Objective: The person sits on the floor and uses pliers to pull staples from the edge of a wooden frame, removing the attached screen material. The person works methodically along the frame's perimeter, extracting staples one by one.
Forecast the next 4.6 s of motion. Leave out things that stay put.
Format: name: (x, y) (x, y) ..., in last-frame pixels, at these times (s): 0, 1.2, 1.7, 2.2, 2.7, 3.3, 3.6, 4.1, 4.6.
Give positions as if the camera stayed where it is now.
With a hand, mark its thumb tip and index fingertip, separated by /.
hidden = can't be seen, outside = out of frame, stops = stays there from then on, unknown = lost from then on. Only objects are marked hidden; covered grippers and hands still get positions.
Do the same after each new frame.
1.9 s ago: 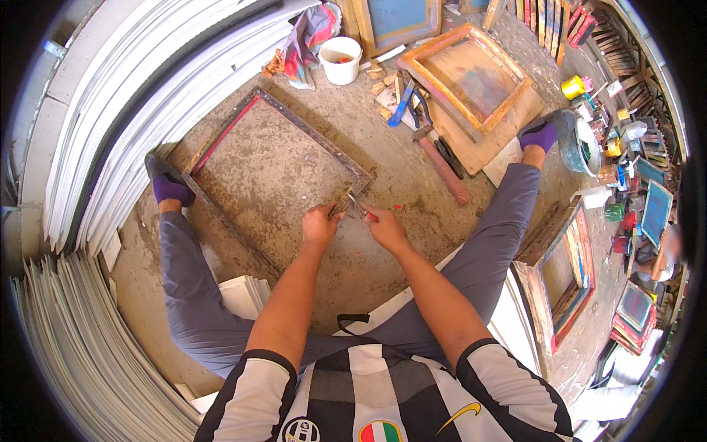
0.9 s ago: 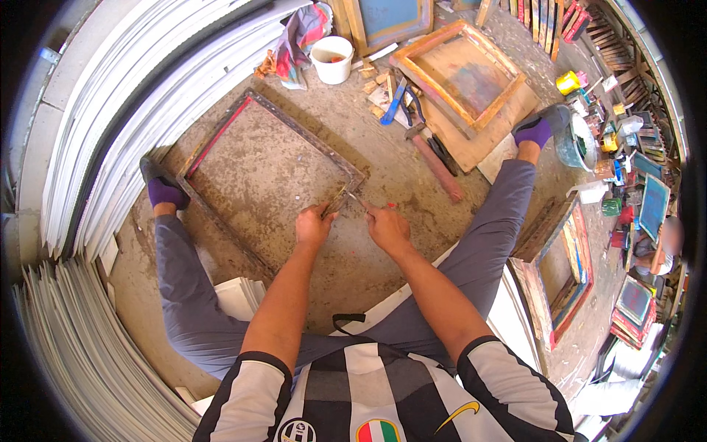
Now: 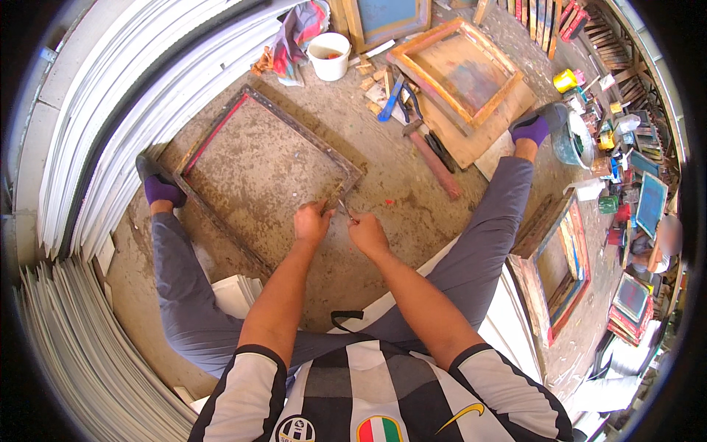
dark worn wooden screen frame: (267, 177) (270, 172) (271, 175) (283, 163) (295, 160) (290, 162) stops
red-handled screwdriver: (350, 218) (369, 212) stops
black-handled pliers: (439, 149) (432, 143) (428, 146) (427, 153) (431, 166) (335, 242) (345, 266) (325, 257) (318, 246)
left hand: (332, 214)/(325, 202) (321, 233)/(309, 224) (312, 256)/(296, 256) (346, 230)/(328, 234) (344, 234)/(332, 230) (328, 234)/(332, 235) (340, 243)/(342, 246) (321, 243)/(327, 254) (316, 238)/(312, 243)
right hand: (351, 228)/(353, 211) (427, 157)/(439, 149) (416, 156)/(435, 151) (425, 163)/(433, 159) (430, 166)/(432, 165) (367, 232)/(374, 217) (350, 255)/(352, 246) (337, 248)/(340, 247) (331, 245)/(332, 245)

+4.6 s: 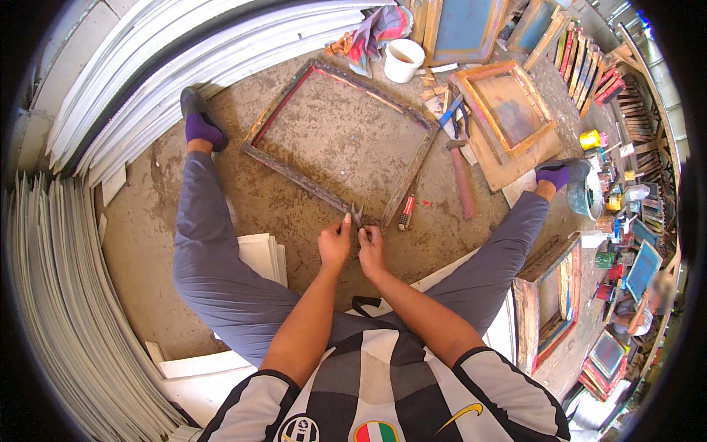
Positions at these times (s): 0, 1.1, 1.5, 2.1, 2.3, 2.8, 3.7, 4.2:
dark worn wooden screen frame: (342, 141) (342, 141) (342, 141) (342, 141) (343, 143) (329, 150) (311, 157) (313, 159)
black-handled pliers: (359, 224) (354, 227) (351, 226) (340, 230) (339, 232) (349, 230) (362, 227) (363, 226)
left hand: (353, 218)/(344, 223) (345, 223)/(337, 220) (349, 221)/(342, 221) (325, 206)/(315, 207) (313, 202)/(314, 175) (321, 215)/(308, 194) (341, 219)/(326, 209) (341, 219)/(326, 212)
right hand: (362, 230)/(362, 231) (352, 232)/(358, 225) (348, 228)/(347, 237) (347, 220)/(333, 233) (346, 221)/(334, 233) (354, 223)/(344, 235) (364, 217)/(356, 225) (358, 218)/(358, 227)

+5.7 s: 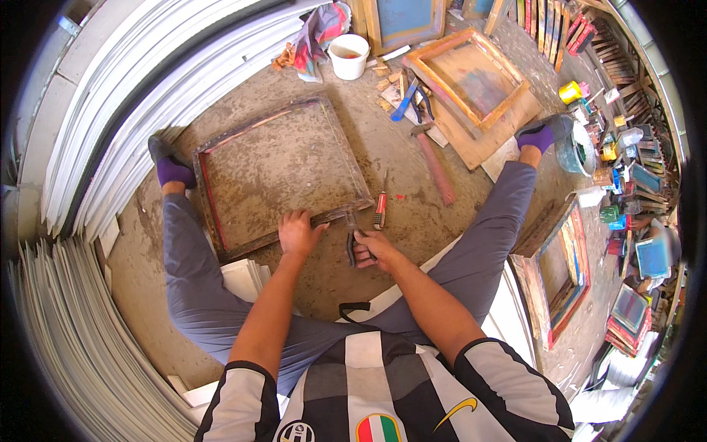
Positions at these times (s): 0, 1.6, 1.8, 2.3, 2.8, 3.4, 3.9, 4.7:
black-handled pliers: (355, 236) (349, 239) (347, 237) (339, 235) (337, 233) (352, 233) stops
left hand: (323, 222)/(311, 215) (331, 199)/(326, 211) (337, 200)/(329, 209) (332, 201)/(325, 205) (329, 207)/(324, 208) (330, 210)/(326, 208) (331, 213)/(328, 209) (330, 222)/(329, 212)
right hand: (355, 231)/(352, 238) (349, 234)/(347, 242) (349, 232)/(347, 240) (342, 231)/(334, 236) (339, 229)/(332, 231) (352, 222)/(354, 227) (342, 235)/(347, 232) (341, 227)/(345, 233)

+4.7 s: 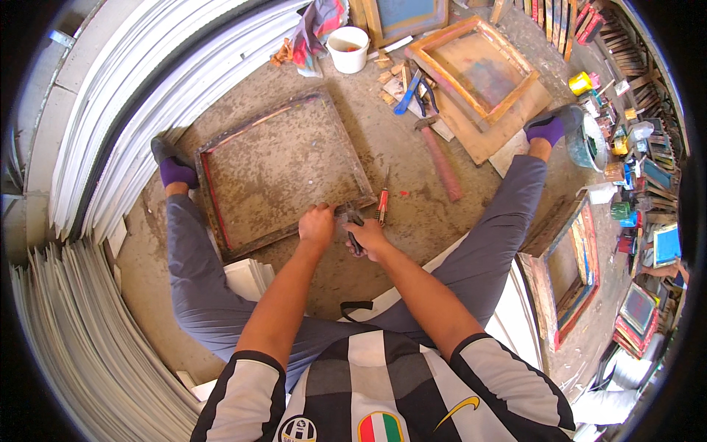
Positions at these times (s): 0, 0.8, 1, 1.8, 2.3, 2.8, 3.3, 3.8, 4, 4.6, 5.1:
red-handled screwdriver: (383, 201) (383, 201) (383, 201) (383, 201) (383, 201) (383, 201) (388, 188) (403, 189) stops
black-handled pliers: (353, 229) (354, 225) (354, 226) (368, 220) (360, 233) (382, 228) (390, 212) (362, 235) stops
left hand: (334, 219)/(333, 209) (336, 219)/(334, 208) (337, 220)/(333, 212) (336, 219)/(333, 209) (341, 217)/(335, 204) (353, 220)/(348, 208) (342, 217)/(338, 203) (335, 230)/(332, 215) stops
right hand: (344, 224)/(349, 230) (355, 213)/(351, 228) (356, 213)/(347, 227) (361, 212)/(359, 220) (359, 235)/(359, 240) (379, 226)/(380, 232) (387, 211)/(384, 216) (363, 234)/(365, 234) (362, 235)/(363, 234) stops

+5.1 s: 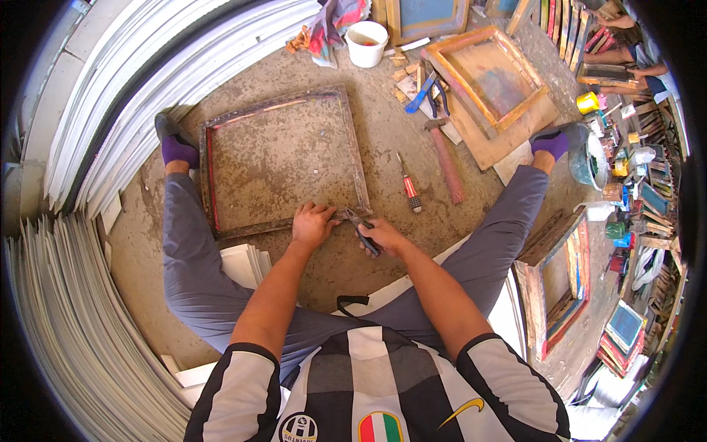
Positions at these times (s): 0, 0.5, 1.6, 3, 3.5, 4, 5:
right hand: (358, 226)/(359, 234) (364, 229)/(364, 234) (353, 220)/(358, 235) (361, 219)/(363, 235) (359, 215)/(360, 235) (366, 223)/(368, 229) (368, 223)/(373, 227)

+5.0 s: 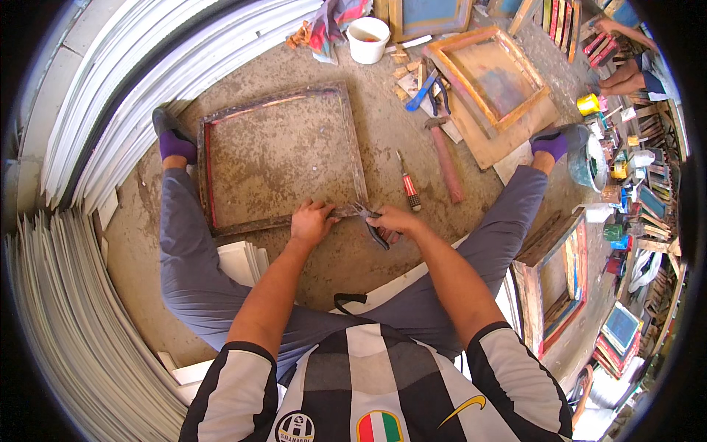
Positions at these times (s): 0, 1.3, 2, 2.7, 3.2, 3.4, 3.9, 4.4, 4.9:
black-handled pliers: (373, 224) (363, 226) (367, 227) (359, 236) (378, 234) (371, 240) stops
left hand: (334, 220)/(332, 206) (336, 219)/(333, 205) (337, 222)/(336, 206) (336, 225)/(334, 210) (345, 217)/(342, 204) (352, 214)/(351, 206) (360, 188)/(342, 202) (348, 214)/(345, 210) (345, 216)/(348, 210)
right hand: (367, 221)/(372, 225) (358, 209)/(358, 228) (363, 210)/(361, 228) (351, 214)/(350, 234) (372, 224)/(371, 235) (366, 232)/(367, 242) stops

